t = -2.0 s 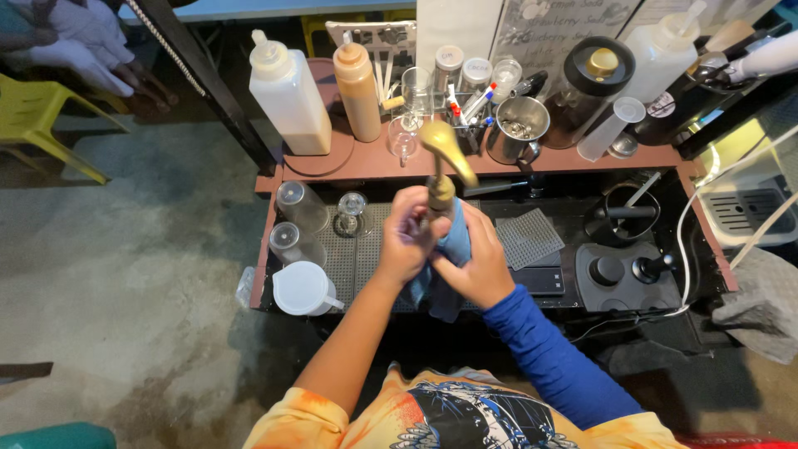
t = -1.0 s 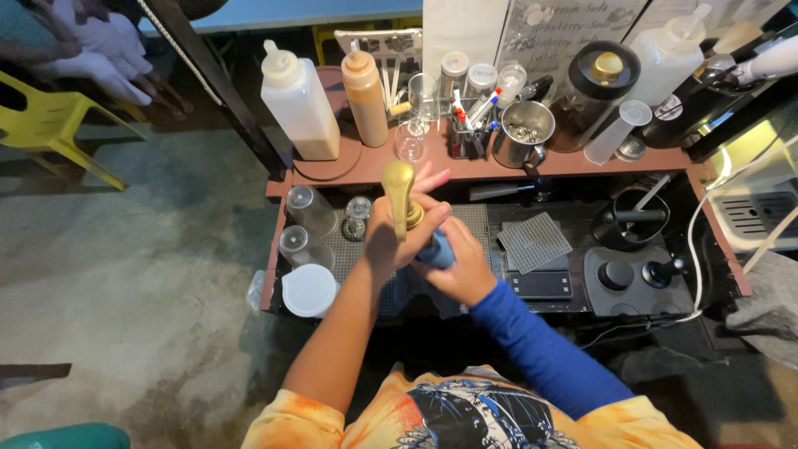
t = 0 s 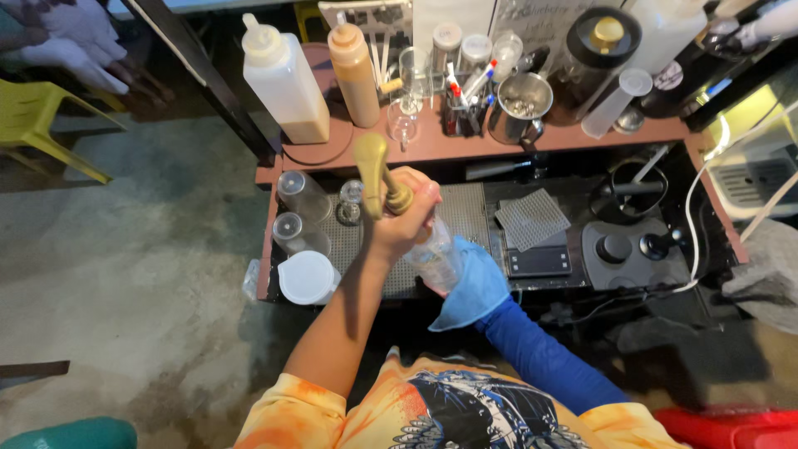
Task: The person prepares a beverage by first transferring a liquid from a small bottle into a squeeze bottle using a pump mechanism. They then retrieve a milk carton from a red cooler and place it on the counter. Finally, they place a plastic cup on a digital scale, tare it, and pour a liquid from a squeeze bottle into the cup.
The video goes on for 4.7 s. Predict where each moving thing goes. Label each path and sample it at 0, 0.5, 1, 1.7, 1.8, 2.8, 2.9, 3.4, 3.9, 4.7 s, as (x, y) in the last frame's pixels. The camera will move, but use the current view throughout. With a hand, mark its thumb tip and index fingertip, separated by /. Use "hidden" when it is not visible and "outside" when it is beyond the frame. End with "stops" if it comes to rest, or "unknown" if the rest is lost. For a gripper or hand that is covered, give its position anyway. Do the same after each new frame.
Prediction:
clear glass bottle: (431, 253) (419, 257) (397, 249) (368, 231) stops
gold pump dispenser: (379, 175) (350, 173) (386, 190) (322, 206) stops
blue cloth: (471, 288) (467, 286) (547, 264) (575, 188) stops
amber syrup bottle with orange label: hidden hidden hidden hidden hidden hidden hidden hidden (489, 308) (485, 386)
left hand: (433, 188)/(428, 203) (407, 186)/(397, 201) (411, 204)/(402, 198) (423, 293)/(414, 279) (511, 319)/(522, 309) (505, 275)/(499, 268) (508, 256)/(502, 250) (502, 222)/(495, 218) (494, 311)/(488, 302) (486, 376)/(477, 366)
right hand: (426, 279)/(424, 256) (425, 308)/(417, 266) (554, 251)/(569, 222) (546, 271)/(567, 221) (553, 340)/(559, 291) (570, 366)/(568, 356) (557, 376)/(555, 368) (573, 376)/(568, 370) outside (578, 426)/(596, 393)

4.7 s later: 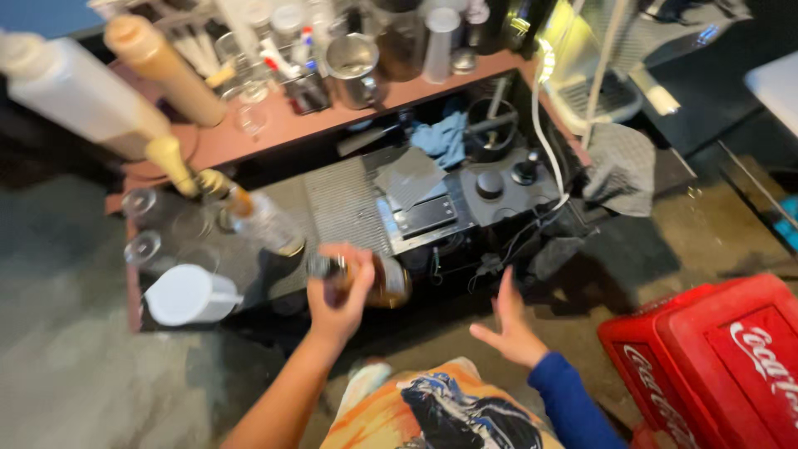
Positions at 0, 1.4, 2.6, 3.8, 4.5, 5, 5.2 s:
blue cloth: (440, 137) (440, 137) (313, 151) (286, 175) stops
amber syrup bottle with orange label: (369, 279) (321, 191) (323, 195) hidden hidden hidden hidden
small dark bottle cap: (319, 266) (323, 177) (323, 186) hidden hidden hidden hidden
left hand: (368, 269)/(356, 260) (331, 181)/(317, 176) (337, 185)/(320, 173) (344, 191)/(337, 191) (347, 191)/(339, 187) (336, 180)/(324, 175) (338, 176)/(322, 177)
right hand: (488, 301)/(505, 270) (364, 149)/(352, 134) (320, 150)/(307, 124) (282, 187)/(297, 166) (287, 189)/(307, 170) (285, 190)/(319, 158) (276, 197)/(311, 169)

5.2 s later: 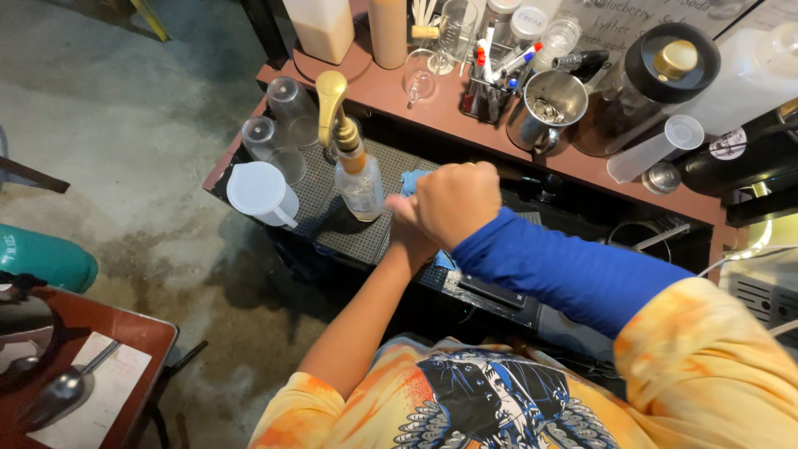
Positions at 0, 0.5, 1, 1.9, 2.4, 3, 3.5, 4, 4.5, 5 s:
clear glass bottle: (359, 187) (359, 187) (359, 187) (359, 187) (359, 187) (359, 187) (354, 192) (349, 197) (344, 202) (340, 205)
gold pump dispenser: (335, 107) (335, 107) (335, 107) (335, 107) (335, 107) (335, 107) (345, 121) (333, 142) (327, 129) (326, 128)
amber syrup bottle with orange label: hidden (424, 256) (421, 238) (413, 201) (389, 192) (344, 186) stops
small dark bottle cap: hidden hidden hidden (481, 182) (509, 240) (496, 232) stops
left hand: (458, 211)/(443, 197) (458, 229)/(453, 216) (454, 224)/(441, 213) (456, 227)/(442, 215) (417, 248)/(423, 180) (362, 173)/(333, 120) (371, 167)/(369, 146) (359, 177)/(354, 146) (359, 180)/(353, 158) (367, 187)/(360, 156)
right hand: (392, 206)/(442, 203) (418, 214)/(442, 198) (410, 198)/(440, 199) (481, 207)/(487, 183) (505, 247)/(522, 242) (312, 185)/(354, 128) (298, 131)/(326, 115) (298, 151)/(313, 158) (303, 157)/(326, 132) (292, 153)/(311, 116)

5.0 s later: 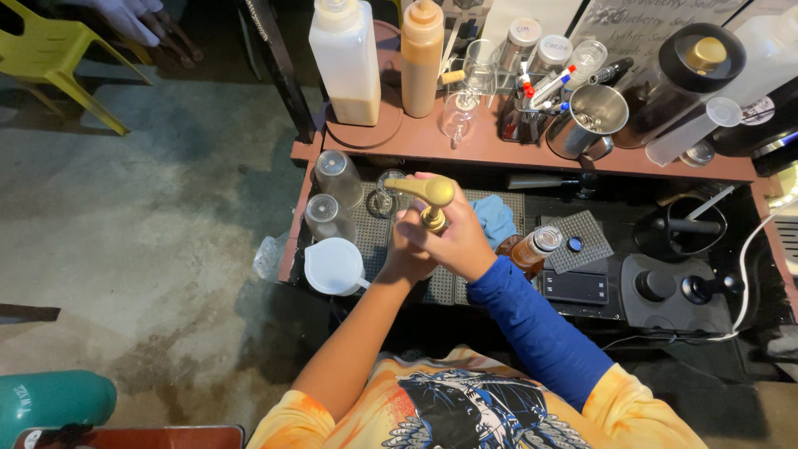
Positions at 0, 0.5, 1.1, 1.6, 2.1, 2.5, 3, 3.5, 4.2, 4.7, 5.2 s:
gold pump dispenser: (433, 198) (436, 187) (437, 192) (430, 184) (429, 183) (446, 188) (455, 166) (440, 154) (433, 153) (436, 131) (441, 127)
amber syrup bottle with orange label: (526, 253) (526, 253) (526, 253) (517, 258) (519, 250) (519, 248) (507, 244) (500, 244) (484, 238) (481, 236) (481, 230)
left hand: (452, 238)/(437, 211) (447, 225)/(429, 210) (428, 242)/(417, 185) (428, 221)/(422, 197) (432, 222)/(433, 197) (451, 226)/(438, 203) (442, 216)/(439, 185) (429, 204)/(430, 173) (425, 201)/(420, 169) (428, 184)/(418, 146) (429, 182)/(421, 143)
right hand: (404, 231)/(414, 190) (423, 243)/(437, 197) (542, 278)/(602, 228) (475, 275)/(532, 234) (483, 265)/(528, 231) (478, 267)/(529, 231) (480, 264)/(524, 226) (496, 288)/(524, 225) (492, 284)/(512, 219) (492, 284)/(510, 218) (498, 280)/(514, 215)

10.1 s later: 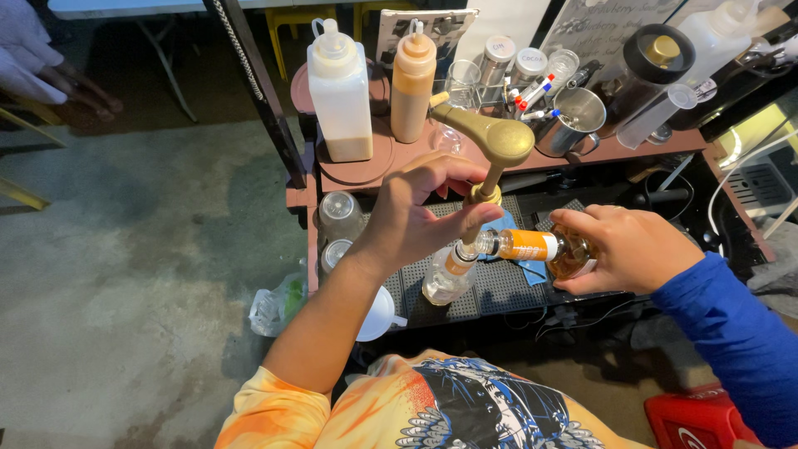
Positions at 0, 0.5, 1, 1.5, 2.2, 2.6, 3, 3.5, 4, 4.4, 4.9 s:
gold pump dispenser: (499, 157) (499, 158) (498, 157) (499, 155) (498, 156) (499, 157) (501, 158) (505, 160) (504, 175) (509, 174) (502, 197)
amber syrup bottle with orange label: (557, 249) (558, 250) (558, 251) (557, 251) (557, 251) (558, 251) (556, 253) (552, 256) (546, 261) (567, 256) (548, 251)
left hand: (495, 218)/(479, 179) (495, 218)/(480, 179) (495, 217)/(479, 178) (496, 217)/(479, 179) (495, 218)/(479, 179) (496, 219)/(481, 180) (498, 221)/(480, 180) (496, 221)/(483, 181) (500, 228)/(489, 197) (503, 228)/(493, 196) (504, 243)/(493, 212)
right hand: (557, 287)/(551, 211) (557, 288)/(552, 211) (556, 290)/(552, 212) (556, 288)/(552, 211) (555, 289)/(551, 212) (555, 289)/(551, 213) (554, 289)/(550, 216) (545, 290)/(545, 223) (541, 298)/(543, 233) (545, 271)/(583, 216) (523, 271)/(569, 214)

